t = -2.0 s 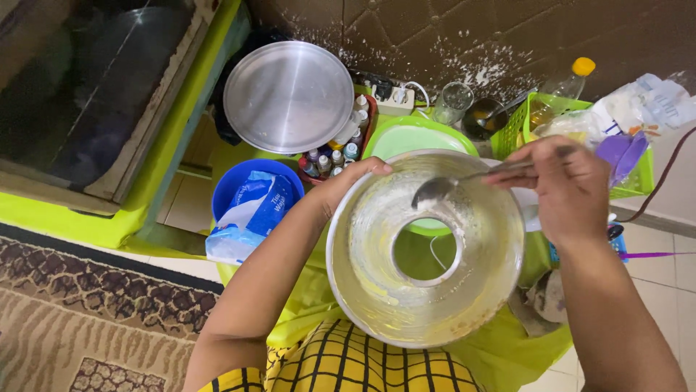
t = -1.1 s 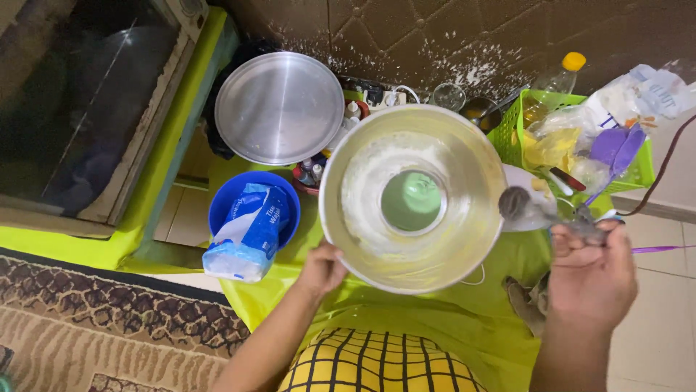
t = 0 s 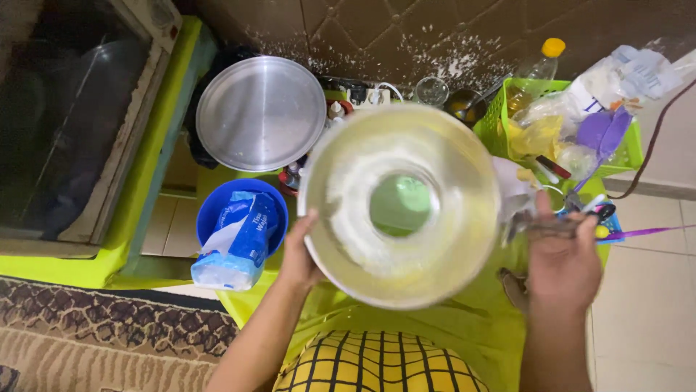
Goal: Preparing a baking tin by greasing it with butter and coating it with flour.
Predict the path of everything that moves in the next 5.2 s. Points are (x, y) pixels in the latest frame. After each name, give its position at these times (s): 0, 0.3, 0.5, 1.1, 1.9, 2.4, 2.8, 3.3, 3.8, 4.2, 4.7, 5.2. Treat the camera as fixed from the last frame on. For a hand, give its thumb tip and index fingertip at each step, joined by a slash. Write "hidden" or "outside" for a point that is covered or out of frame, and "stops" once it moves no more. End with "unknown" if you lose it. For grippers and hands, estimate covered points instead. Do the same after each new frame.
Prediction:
ring-shaped metal baking tin: (400, 206) (392, 205) (396, 205) (382, 202) (389, 197) (410, 177) (404, 192) (409, 233) (400, 228) (399, 226) (394, 222) (383, 207)
metal spoon: (549, 226) (625, 179) (664, 133) (659, 104) (673, 112) (688, 106) (650, 116) (552, 213) (513, 219) (499, 217) stops
left hand: (309, 216)/(325, 214) (307, 209)/(331, 197) (308, 213)/(329, 203) (304, 218)/(319, 204) (313, 216)/(328, 205) (347, 201)/(355, 194) (335, 228)/(352, 217) (333, 272)/(351, 249) (327, 269)/(349, 252) (327, 269)/(348, 250) (325, 264)/(346, 249) (319, 259)/(334, 238)
right hand: (595, 223)/(575, 218) (695, 186)/(673, 180) outside (683, 100)/(674, 96) outside outside outside (623, 226)/(609, 219) (560, 244)/(555, 239) (539, 238)/(534, 235) (535, 239)/(532, 236) (537, 248)/(535, 244)

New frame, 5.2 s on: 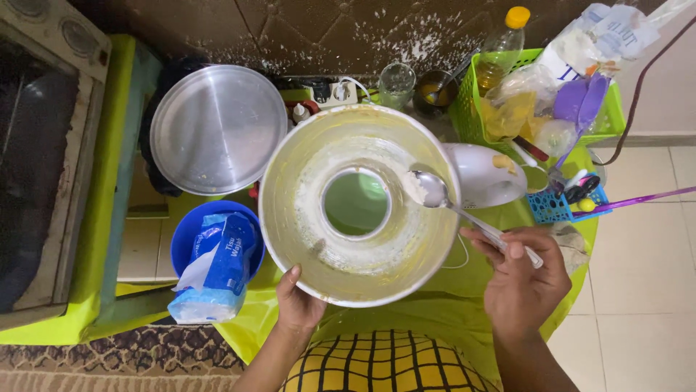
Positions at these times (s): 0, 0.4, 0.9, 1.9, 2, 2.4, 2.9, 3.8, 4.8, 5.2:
ring-shaped metal baking tin: (359, 205) (323, 191) (281, 199) (275, 198) (276, 198) (271, 198) (274, 210) (298, 214) (307, 222) (312, 223)
metal spoon: (473, 220) (421, 211) (367, 208) (343, 201) (338, 201) (350, 197) (376, 225) (360, 240) (374, 224) (382, 216)
left hand: (297, 270)/(313, 243) (282, 277)/(292, 246) (257, 292)/(265, 255) (252, 292)/(261, 257) (253, 292)/(263, 256) (250, 290)/(256, 254) (198, 286)/(224, 253) (220, 281)/(246, 253) stops
right hand: (514, 247)/(512, 241) (442, 243)/(451, 236) (391, 234)/(397, 224) (360, 219)/(369, 214) (355, 220)/(362, 215) (370, 215)/(375, 210) (431, 193)/(418, 198) (402, 197)/(392, 204) (412, 160)/(405, 181) (422, 145)/(414, 170)

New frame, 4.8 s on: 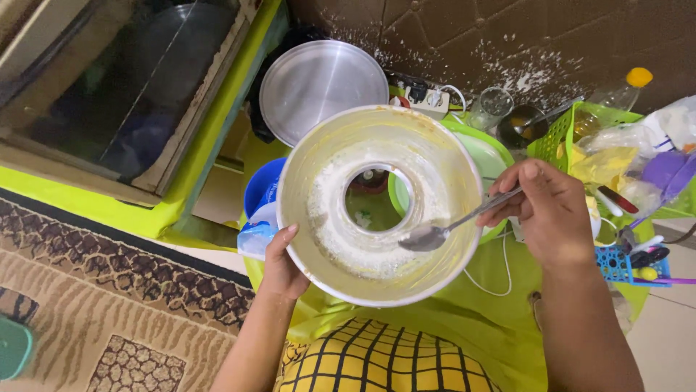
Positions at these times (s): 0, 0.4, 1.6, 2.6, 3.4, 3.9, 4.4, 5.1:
ring-shaped metal baking tin: (380, 205) (383, 208) (366, 173) (382, 174) (380, 178) (381, 177) (393, 164) (401, 168)
metal spoon: (465, 219) (478, 213) outside outside outside outside (665, 190) (474, 220)
left hand: (291, 230)/(312, 215) (290, 229)/(307, 216) (301, 212)/(316, 194) (327, 209)/(331, 191) (323, 213)/(330, 195) (321, 212)/(331, 195) (327, 207)/(339, 191) (331, 213)/(349, 201)
right hand: (528, 170)/(510, 189) (547, 159)/(524, 181) outside outside outside outside outside (551, 212)/(528, 219)

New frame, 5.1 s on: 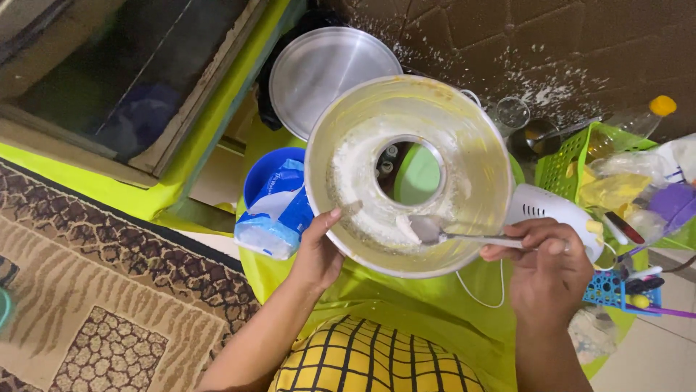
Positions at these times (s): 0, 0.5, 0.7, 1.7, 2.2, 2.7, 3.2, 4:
ring-shaped metal baking tin: (409, 175) (411, 177) (411, 179) (417, 185) (406, 183) (390, 177) (433, 226) (423, 159)
metal spoon: (478, 237) (472, 241) (467, 242) (443, 243) (660, 247) outside hidden hidden
left hand: (333, 214)/(352, 202) (334, 215)/(352, 201) (336, 216)/(353, 203) (343, 222)/(363, 212) (337, 217)/(346, 200) (328, 212)/(338, 193) (328, 205)/(345, 202) (264, 176)/(302, 152)
right hand: (558, 241)/(533, 243) (551, 241)/(528, 243) (543, 242)/(524, 244) (518, 234)/(499, 240) outside outside (556, 215)/(535, 201) (529, 192)/(516, 173)

